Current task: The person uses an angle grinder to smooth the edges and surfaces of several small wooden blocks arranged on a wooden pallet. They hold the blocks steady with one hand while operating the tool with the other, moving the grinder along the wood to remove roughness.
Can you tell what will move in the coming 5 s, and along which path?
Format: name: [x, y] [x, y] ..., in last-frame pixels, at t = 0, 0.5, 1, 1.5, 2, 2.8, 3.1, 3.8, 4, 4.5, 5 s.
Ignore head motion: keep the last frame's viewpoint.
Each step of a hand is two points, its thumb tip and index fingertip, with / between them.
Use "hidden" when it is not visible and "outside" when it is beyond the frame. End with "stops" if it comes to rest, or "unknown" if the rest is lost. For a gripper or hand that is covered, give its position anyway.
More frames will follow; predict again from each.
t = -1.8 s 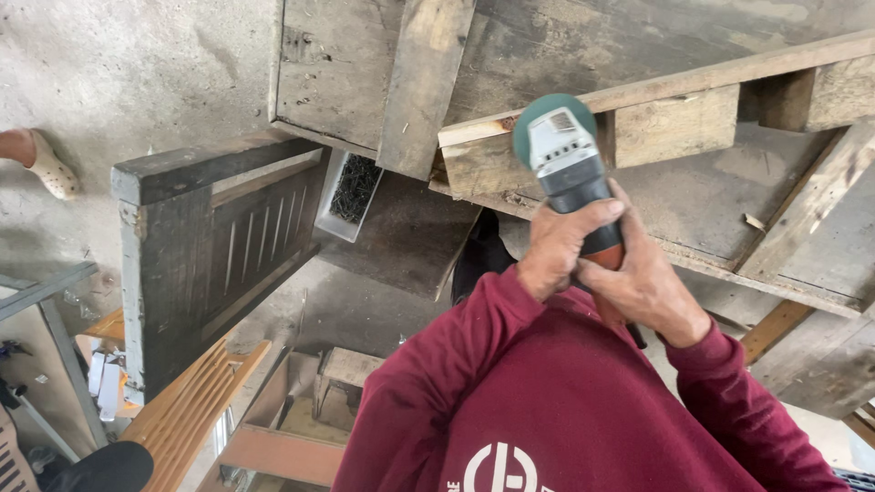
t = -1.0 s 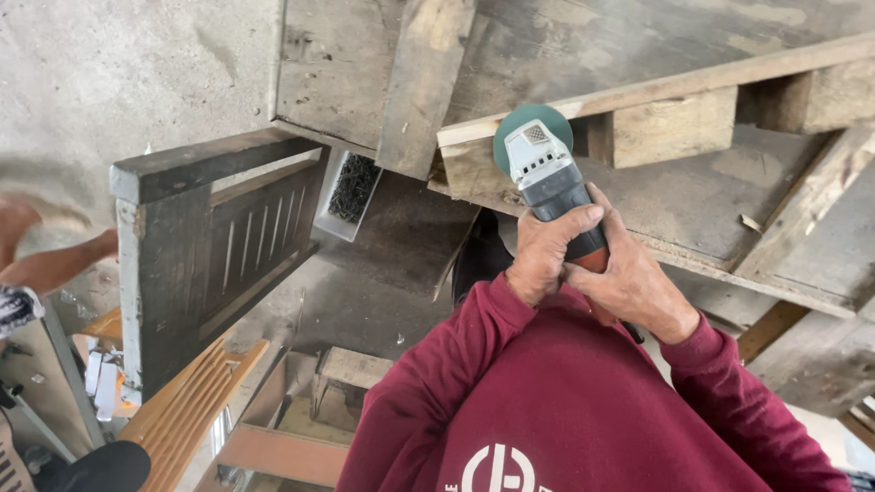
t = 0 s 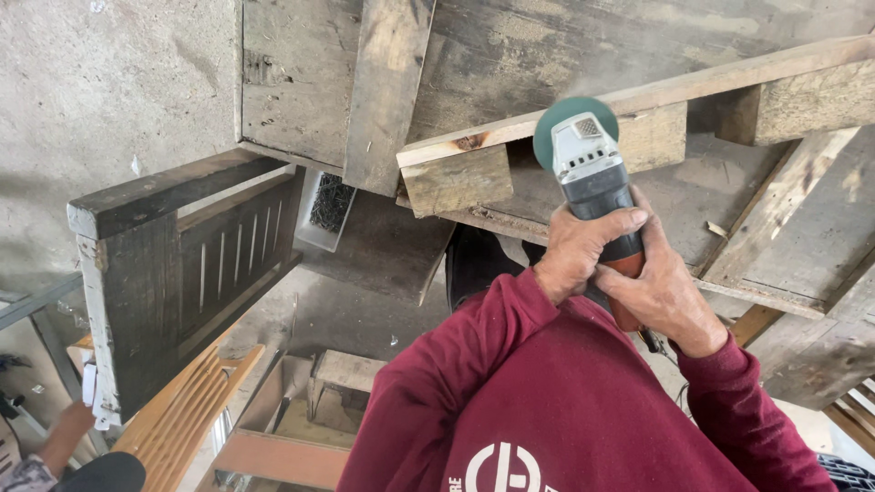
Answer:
angle grinder with green disc: [597, 193] [603, 190] [477, 215] [533, 209] [524, 217] [453, 252] [470, 247] [477, 252] [481, 225] [488, 240] [500, 212]
left hand: [638, 214]/[631, 198] [642, 213]/[636, 198] [514, 231]/[515, 218] [570, 229]/[569, 214] [560, 234]/[558, 218] [487, 257]/[483, 246] [506, 252]/[501, 239] [513, 254]/[507, 239] [519, 246]/[515, 234] [528, 244]/[523, 229] [538, 236]/[532, 221]
right hand: [597, 270]/[640, 184] [595, 269]/[639, 185] [494, 295]/[516, 204] [541, 287]/[568, 198] [531, 291]/[560, 203] [478, 319]/[488, 241] [487, 314]/[495, 233] [493, 317]/[501, 232] [503, 304]/[517, 228] [498, 307]/[511, 218] [513, 294]/[539, 207]

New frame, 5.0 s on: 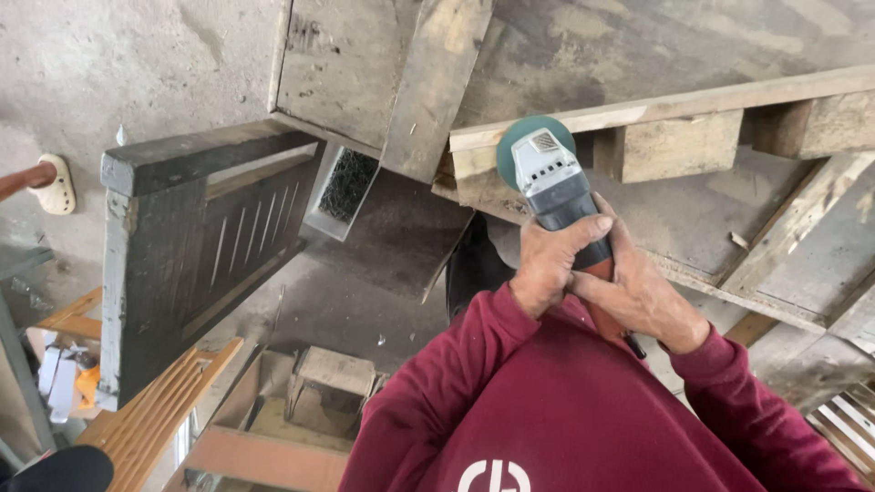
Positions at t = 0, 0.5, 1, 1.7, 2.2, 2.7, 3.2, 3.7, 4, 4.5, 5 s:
angle grinder with green disc: [562, 202] [538, 238] [523, 251] [520, 255] [532, 243] [533, 249] [517, 259] [564, 256] [586, 249] [523, 256] [567, 257]
left hand: [602, 228]/[592, 214] [579, 244]/[574, 232] [560, 252]/[552, 239] [558, 257]/[545, 243] [573, 252]/[565, 237] [571, 253]/[559, 238] [557, 266]/[546, 252] [605, 265]/[591, 249] [628, 261]/[616, 246] [563, 262]/[554, 250] [607, 263]/[596, 248]
right hand: [575, 285]/[602, 199] [561, 305]/[574, 218] [547, 316]/[548, 229] [552, 317]/[546, 246] [565, 310]/[562, 228] [564, 313]/[564, 243] [555, 321]/[550, 240] [593, 320]/[591, 239] [613, 314]/[615, 240] [557, 317]/[555, 235] [589, 315]/[585, 237]

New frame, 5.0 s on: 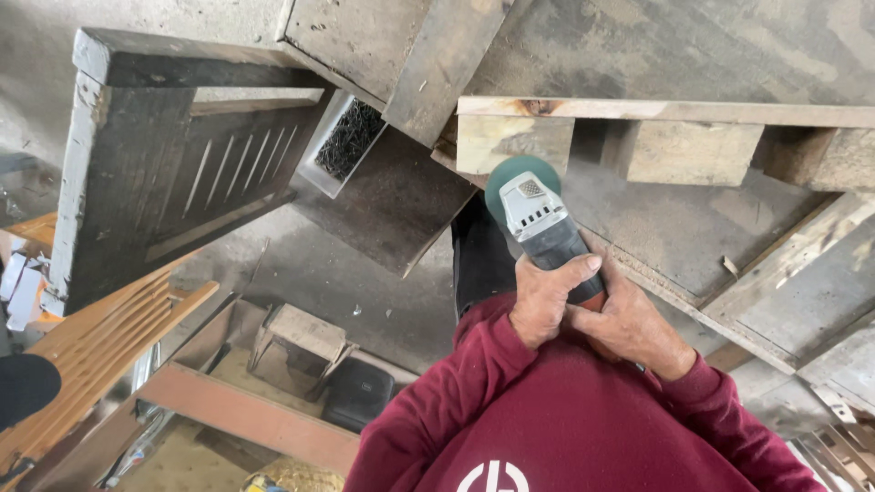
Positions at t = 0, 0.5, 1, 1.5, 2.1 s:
angle grinder with green disc: [552, 245] [587, 247] [604, 238] [539, 237] [525, 236]
left hand: [592, 258]/[584, 241] [625, 265]/[616, 249] [641, 265]/[634, 250] [578, 259]/[573, 244] [561, 255]/[557, 239]
right hand: [563, 307]/[575, 229] [593, 313]/[615, 245] [595, 311]/[628, 247] [537, 307]/[571, 231] [528, 297]/[561, 240]

